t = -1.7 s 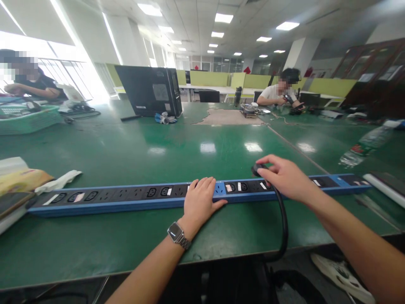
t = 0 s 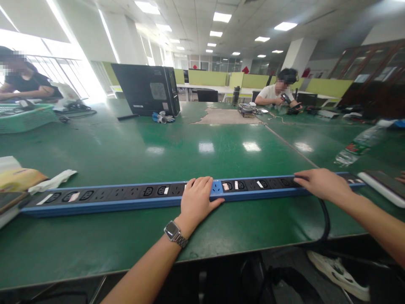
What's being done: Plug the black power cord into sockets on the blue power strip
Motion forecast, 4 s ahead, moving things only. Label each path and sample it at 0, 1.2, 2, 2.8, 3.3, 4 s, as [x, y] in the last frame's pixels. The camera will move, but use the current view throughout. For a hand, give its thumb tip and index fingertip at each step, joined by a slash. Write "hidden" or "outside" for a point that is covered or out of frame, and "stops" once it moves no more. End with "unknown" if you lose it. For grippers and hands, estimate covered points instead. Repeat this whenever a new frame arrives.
black power cord with plug: [327, 221] [273, 215] [219, 221] [164, 235] [170, 229] [215, 219]
left hand: [222, 200]/[215, 181] [259, 193]/[261, 180] [222, 186]/[221, 175] [176, 188]/[177, 175] [177, 196]/[183, 181] [213, 188]/[219, 177]
right hand: [298, 179]/[297, 177] [260, 168]/[261, 176] stops

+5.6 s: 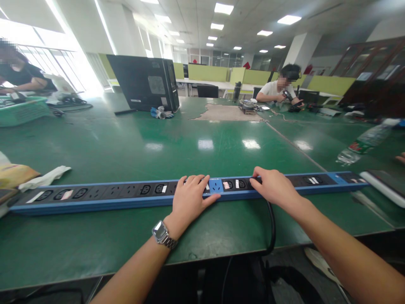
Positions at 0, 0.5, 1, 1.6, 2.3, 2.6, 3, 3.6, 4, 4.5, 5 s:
black power cord with plug: [273, 220] [339, 220] [333, 222] [288, 218] [275, 216] [274, 213] [219, 224] [224, 220] [222, 221] [149, 236] [167, 229]
left hand: [219, 195]/[210, 178] [219, 195]/[210, 178] [218, 194]/[210, 177] [219, 195]/[210, 177] [231, 195]/[228, 175] [259, 190]/[261, 179] [217, 173]/[217, 165] [217, 192]/[221, 181] [216, 189]/[220, 180] [170, 174]/[167, 161] [178, 193]/[178, 182]
right hand: [253, 180]/[254, 181] [297, 168]/[298, 168] [298, 179]/[298, 179] [257, 175]/[259, 179] [251, 170]/[257, 178] [257, 166]/[263, 177] stops

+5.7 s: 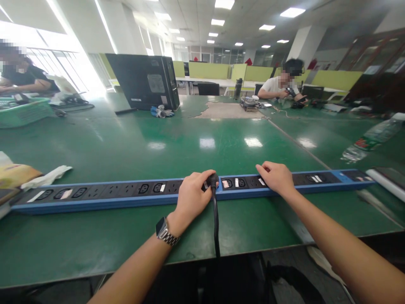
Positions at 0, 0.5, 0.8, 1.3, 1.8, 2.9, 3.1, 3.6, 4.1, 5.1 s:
black power cord with plug: [216, 218] [221, 220] [222, 220] [281, 221] [275, 218] [336, 220] [348, 213] [314, 217] [274, 214] [226, 217]
left hand: [215, 184]/[216, 174] [214, 193]/[208, 172] [214, 196]/[208, 177] [216, 197]/[208, 177] [217, 196]/[210, 176] [226, 195]/[222, 176] [227, 195]/[222, 177] [227, 195]/[222, 177] [229, 196]/[225, 176] [218, 187]/[222, 176]
right hand: [258, 166]/[263, 175] [250, 163]/[254, 172] [212, 180]/[216, 176] [257, 176]/[258, 177] [253, 179]/[256, 179] [301, 177]/[302, 175] [316, 158]/[318, 156] [275, 170]/[277, 172] [251, 177]/[256, 178] [261, 164]/[267, 176]

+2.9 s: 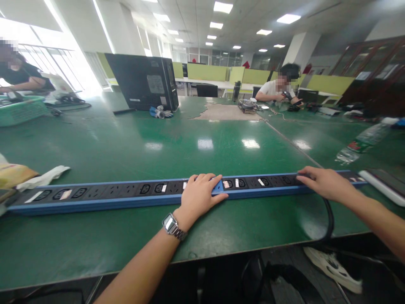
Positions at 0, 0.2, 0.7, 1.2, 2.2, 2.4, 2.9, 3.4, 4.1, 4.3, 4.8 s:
black power cord with plug: [331, 220] [342, 212] [311, 216] [273, 214] [227, 217] [224, 218] [155, 234] [168, 228] [212, 217] [218, 220] [224, 219]
left hand: [227, 195]/[222, 177] [227, 195]/[222, 178] [227, 196]/[222, 177] [229, 196]/[226, 177] [219, 188]/[223, 176] [218, 189]/[223, 179] [172, 180]/[172, 168] [177, 192]/[180, 181] [217, 185]/[218, 174] [217, 188]/[220, 177] [216, 192]/[213, 177]
right hand: [298, 178]/[299, 176] [313, 159]/[314, 158] [274, 170]/[276, 173] [251, 177]/[255, 179] [260, 166]/[265, 177] [260, 166]/[265, 177] [259, 166]/[265, 177] [259, 166]/[264, 177] [259, 166]/[264, 177] [260, 167]/[264, 177] [213, 184]/[217, 180]

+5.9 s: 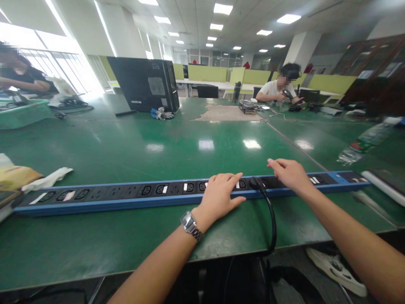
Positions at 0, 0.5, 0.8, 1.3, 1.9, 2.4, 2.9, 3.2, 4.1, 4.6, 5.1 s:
black power cord with plug: [273, 215] [286, 212] [345, 216] [334, 217] [336, 211] [282, 216] [275, 214] [208, 223] [166, 229] [163, 232] [175, 226]
left hand: [245, 198]/[243, 174] [265, 175]/[262, 161] [241, 185]/[235, 171] [221, 189]/[219, 181] [221, 189]/[220, 182] [225, 189]/[220, 178] [262, 179]/[263, 168] [214, 170]/[213, 162] [177, 168]/[173, 160] [172, 191]/[173, 181] [185, 181]/[183, 169]
right hand: [267, 162]/[267, 172] [261, 172]/[261, 171] [307, 173]/[303, 172] [307, 179]/[303, 176] [301, 163]/[304, 163] [256, 178]/[259, 178] [264, 167]/[266, 176] [262, 169]/[264, 177] stops

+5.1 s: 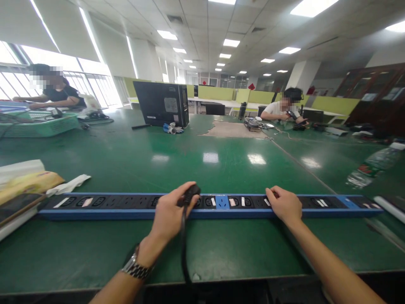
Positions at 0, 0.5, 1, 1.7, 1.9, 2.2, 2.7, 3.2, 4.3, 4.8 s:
black power cord with plug: [184, 241] [227, 242] [273, 237] [316, 238] [358, 245] [350, 242] [347, 243] [292, 237] [281, 237] [218, 239]
left hand: [195, 195]/[193, 184] [223, 206]/[228, 196] [263, 205]/[262, 196] [242, 216]/[235, 194] [244, 216]/[236, 194] [244, 216]/[236, 194] [244, 216]/[236, 194] [245, 216]/[237, 194] [270, 194]/[272, 186] [226, 202]/[226, 191]
right hand: [268, 190]/[270, 197] [269, 190]/[269, 196] [272, 183]/[271, 194] [285, 180]/[281, 176] [310, 194]/[306, 192] [312, 198]/[308, 193] [307, 199]/[305, 197] [263, 193]/[267, 197] [270, 186]/[273, 194] [269, 187]/[272, 194]

